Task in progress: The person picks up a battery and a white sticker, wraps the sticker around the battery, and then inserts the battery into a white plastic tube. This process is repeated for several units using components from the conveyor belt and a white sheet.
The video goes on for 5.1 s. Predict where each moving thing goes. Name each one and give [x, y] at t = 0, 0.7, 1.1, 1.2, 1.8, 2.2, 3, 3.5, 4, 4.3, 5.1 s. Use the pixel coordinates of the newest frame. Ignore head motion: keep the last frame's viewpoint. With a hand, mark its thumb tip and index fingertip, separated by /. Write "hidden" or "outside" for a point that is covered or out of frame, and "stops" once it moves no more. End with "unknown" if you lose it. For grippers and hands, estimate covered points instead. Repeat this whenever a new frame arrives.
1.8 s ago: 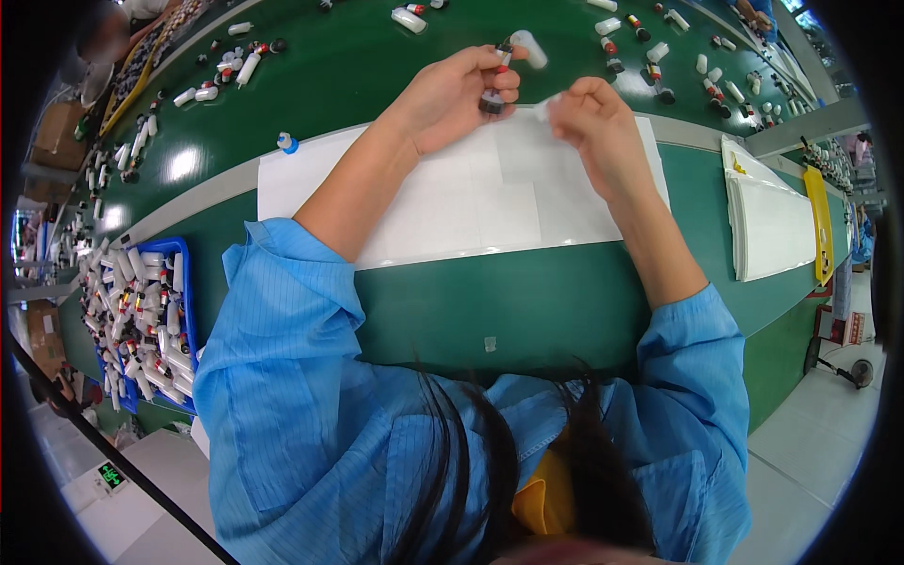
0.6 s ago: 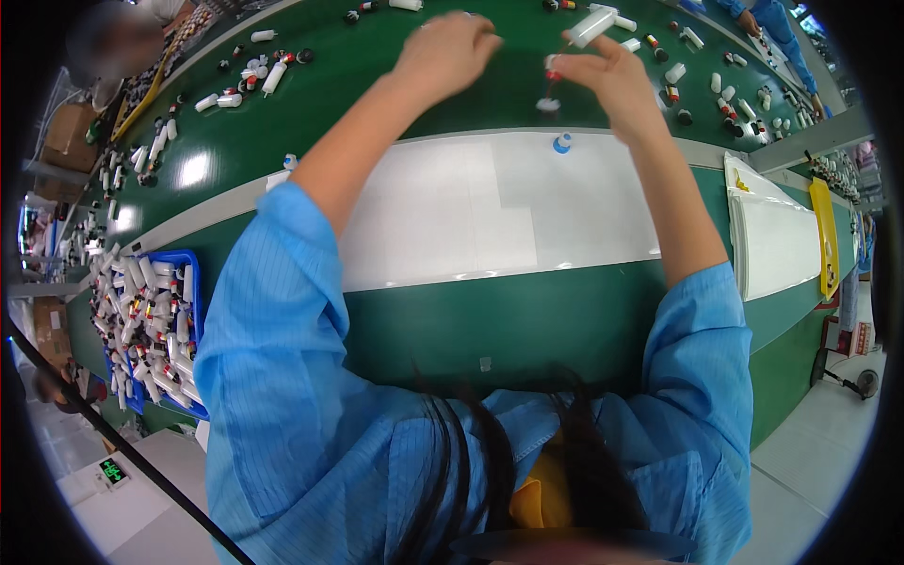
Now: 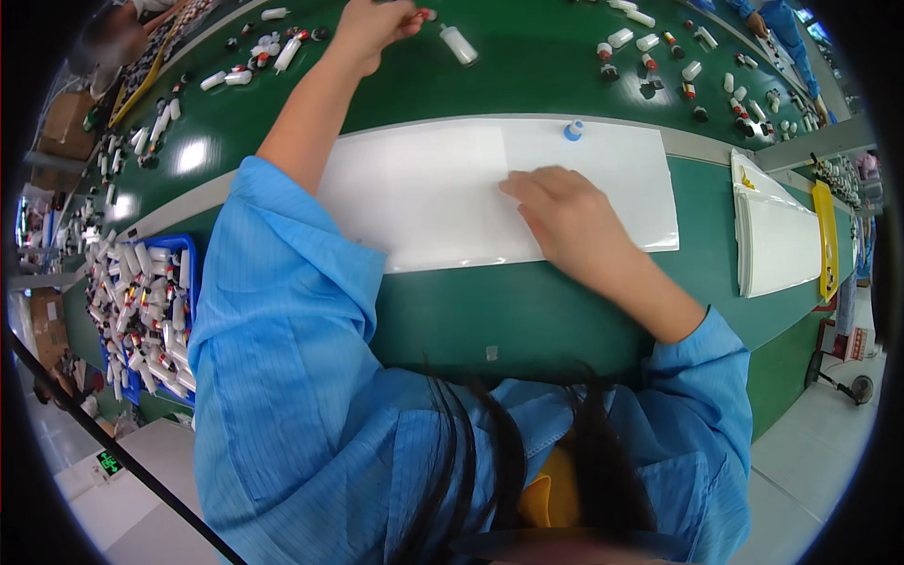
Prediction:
battery wired to white tube and black cap: [428, 17] [403, 59] [492, 53] [498, 59] [500, 85] [537, 69] [555, 75] [567, 68] [578, 74] [575, 82] [663, 68]
small white sticker: hidden hidden [539, 180] [540, 178] [583, 114] [614, 43] [631, 58] [587, 70] [580, 74] [578, 77] hidden
left hand: [401, 13]/outside [396, 62]/[387, 55] [487, 46]/[498, 51] [493, 51]/[508, 55] [467, 84]/[477, 72] [535, 71]/[545, 80] [550, 69]/[571, 81] [568, 78]/[593, 67] [566, 58]/[601, 71] [568, 57]/[609, 96] outside
right hand: [536, 205]/[519, 182] [536, 223]/[527, 205] [544, 187]/[547, 170] [547, 182]/[551, 165] [588, 107]/[602, 96] [581, 77]/[621, 36] [617, 66]/[645, 44] [608, 70]/[615, 75] [597, 73]/[597, 78] [591, 79]/[587, 55] [594, 161]/[584, 139]

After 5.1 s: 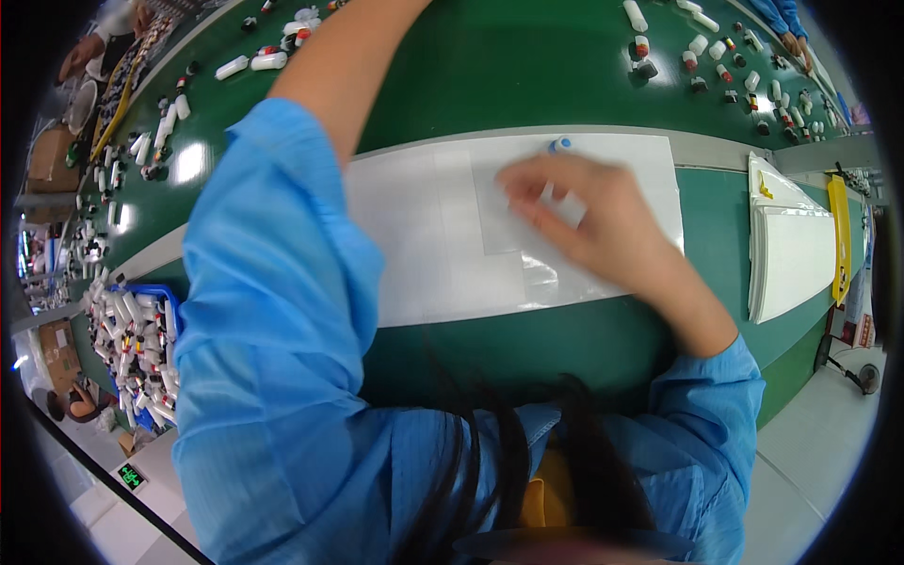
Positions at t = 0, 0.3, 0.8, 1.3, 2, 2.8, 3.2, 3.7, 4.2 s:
battery wired to white tube and black cap: hidden [396, 29] [371, 99] [403, 119] [406, 152] [409, 176] [413, 189] [594, 55] [626, 100]
small white sticker: hidden hidden hidden [534, 139] [491, 91] [497, 93] [498, 102] hidden hidden
left hand: outside [397, 37]/[407, 24] [393, 86]/[389, 67] [437, 78]/[461, 81] [481, 113]/[520, 69] [456, 81]/[529, 80] [465, 78]/[557, 127] outside [363, 42]/[367, 31]
right hand: [537, 204]/[520, 175] [498, 297]/[485, 277] [501, 300]/[490, 297] [559, 138]/[581, 126] [529, 94]/[558, 97] [522, 97]/[544, 97] [507, 108]/[507, 55] [610, 37]/[633, 7] [487, 308]/[468, 289]

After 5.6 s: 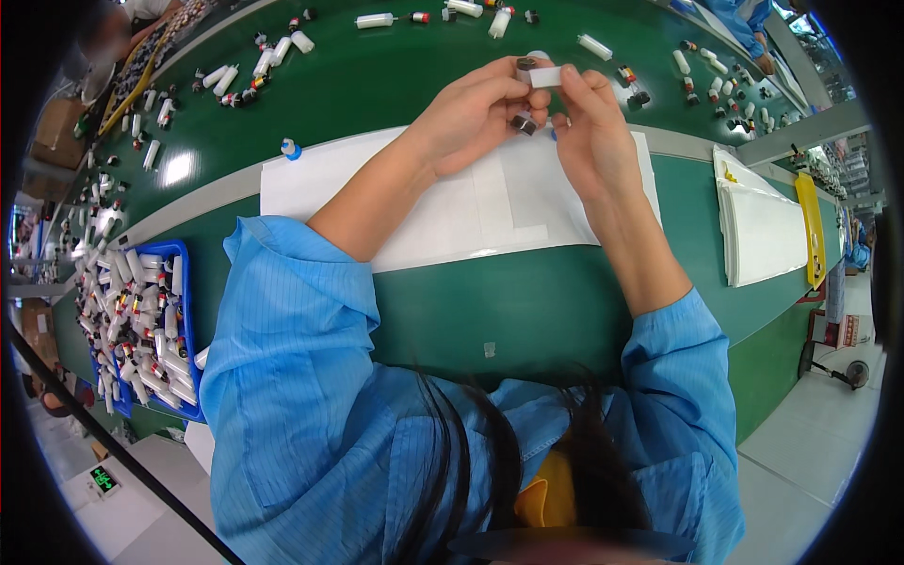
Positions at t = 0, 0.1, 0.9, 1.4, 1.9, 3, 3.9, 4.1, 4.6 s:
battery wired to white tube and black cap: [525, 76] [529, 76] [538, 96] [615, 54] [681, 86] stops
battery wired to white tube and black cap: [418, 17] [418, 17] [418, 17] [423, 12] [402, 49] [526, 64] [608, 68] stops
long white sticker sheet: [462, 194] [462, 194] [462, 194] [462, 194] [462, 194] [462, 194] [462, 194] [432, 196] [450, 193]
small blue and white bottle-shaped peg: [555, 131] [555, 131] [555, 131] [555, 131] [555, 131] [555, 131] [555, 131] [560, 125] [508, 118]
small white sticker: hidden hidden hidden [511, 253] hidden [528, 65] hidden hidden hidden
left hand: [523, 86]/[552, 74] [531, 86]/[558, 75] [520, 68]/[566, 95] outside [403, 50]/[399, 33] [511, 58]/[541, 63] [303, 170]/[288, 134] [312, 177]/[292, 135] [328, 178]/[307, 141]
right hand: [566, 74]/[580, 82] [563, 72]/[578, 83] [555, 86]/[533, 60] [596, 61]/[616, 38] [516, 266]/[510, 251] [546, 61]/[556, 68] [567, 111]/[581, 94] [551, 126]/[564, 120] [505, 123]/[518, 118]

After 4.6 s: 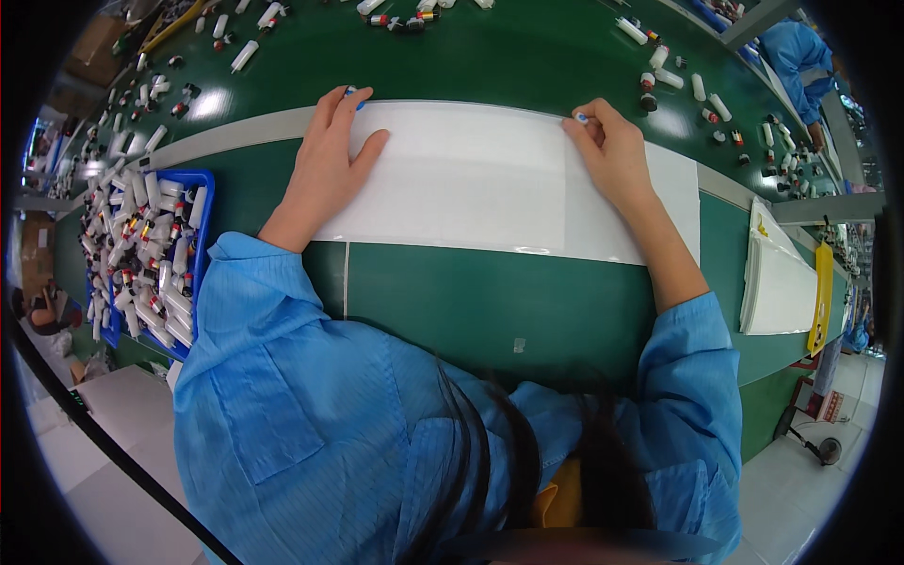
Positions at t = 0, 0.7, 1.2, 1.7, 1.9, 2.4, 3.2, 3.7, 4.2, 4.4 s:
battery wired to white tube and black cap: hidden hidden hidden hidden outside [542, 52] [611, 56] [658, 86] [664, 100] [660, 107]
long white sticker sheet: [501, 178] [558, 192] [581, 198] stops
small blue and white bottle-shaped peg: [356, 99] [445, 93] [462, 100] stops
small blue and white bottle-shaped peg: [582, 120] [669, 153] [655, 158] stops
small white sticker: hidden hidden hidden hidden hidden hidden [670, 113] [651, 93] [650, 96] [652, 100]
left hand: [381, 133]/[367, 90] [470, 143]/[470, 98] [416, 50]/[425, 41] [476, 25]/[475, 10] [516, 3]/outside [516, 51]/[523, 42] [595, 57]/[597, 69] [643, 94]/[658, 94] [644, 77]/[672, 110] [645, 85]/[642, 115]
right hand: [572, 124]/[585, 122] [657, 148]/[660, 146] [674, 153]/[670, 144] [676, 149]/[671, 144] [679, 143]/[674, 137] [637, 158]/[626, 145] [678, 123]/[690, 110] [673, 103]/[677, 109] [668, 102]/[666, 97] [663, 98]/[654, 76]

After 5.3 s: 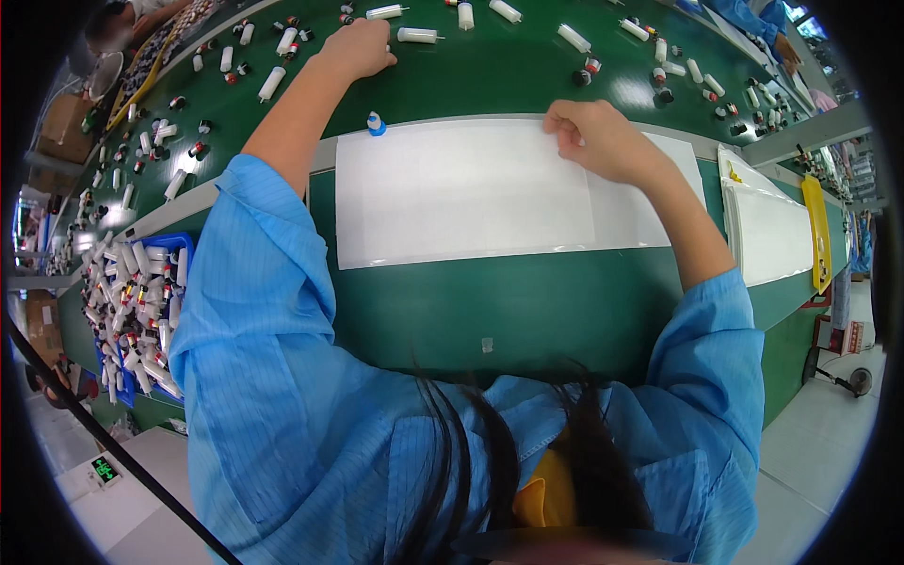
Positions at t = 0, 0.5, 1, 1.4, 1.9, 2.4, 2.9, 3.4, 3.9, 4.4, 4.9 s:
battery wired to white tube and black cap: [384, 42] [372, 43] [479, 61] [519, 56] [525, 54] [475, 80] [543, 57] [577, 63] [552, 73] [636, 81] [635, 72]
battery wired to white tube and black cap: hidden hidden hidden hidden hidden hidden hidden hidden [436, 2] [459, 4] [470, 55]
small white sticker: hidden hidden [549, 131] [560, 64] [562, 69] [560, 81] [558, 68] [557, 75] [560, 77] hidden hidden
left hand: [381, 58]/[377, 41] [361, 52]/[364, 43] [479, 58]/[485, 66] [507, 56]/[530, 67] [515, 65]/[533, 69] [466, 89]/[456, 88] [528, 70]/[551, 64] [545, 69]/[569, 73] [546, 62]/[578, 95] [438, 4]/[446, 1] [461, 56]/[457, 48]
right hand: [572, 146]/[557, 128] [572, 134]/[558, 125] [557, 140]/[565, 121] [582, 69]/[587, 65] [580, 75]/[596, 78] [572, 74]/[588, 61] [585, 71]/[590, 70] [571, 78]/[578, 81] [568, 80]/[565, 48] [623, 75]/[638, 52] [580, 153]/[566, 135]

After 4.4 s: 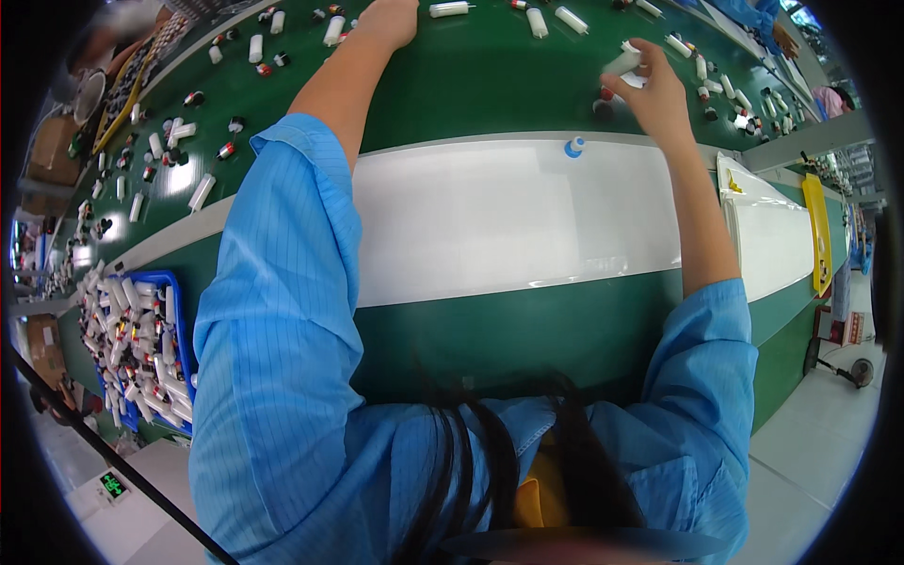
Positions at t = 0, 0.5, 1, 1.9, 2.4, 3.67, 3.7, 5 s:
battery wired to white tube and black cap: [609, 88] [638, 128] stops
battery wired to white tube and black cap: [414, 11] [422, 71] [445, 90] [467, 121] [508, 90] [554, 91] stops
battery wired to white tube and black cap: [303, 64] [303, 64] [303, 64] [303, 64] [303, 64] [365, 76] [366, 73] [413, 161]
small white sticker: hidden hidden [532, 114] [501, 92] hidden hidden hidden hidden
small white sticker: hidden hidden hidden hidden hidden [528, 223] [528, 223] [495, 97]
left hand: [394, 12]/[403, 7] [418, 70]/[414, 61] [456, 71]/[489, 76] [475, 80]/[531, 88] [484, 57]/[477, 63] [377, 80]/[371, 68] [382, 77]/[374, 66] [475, 93]/[513, 86]
right hand: [600, 74]/[617, 46] [550, 172]/[534, 153] [539, 134]/[558, 105] [522, 85]/[532, 87] [525, 70]/[548, 28] [552, 215]/[535, 205] [553, 219]/[539, 207] [510, 101]/[528, 101]

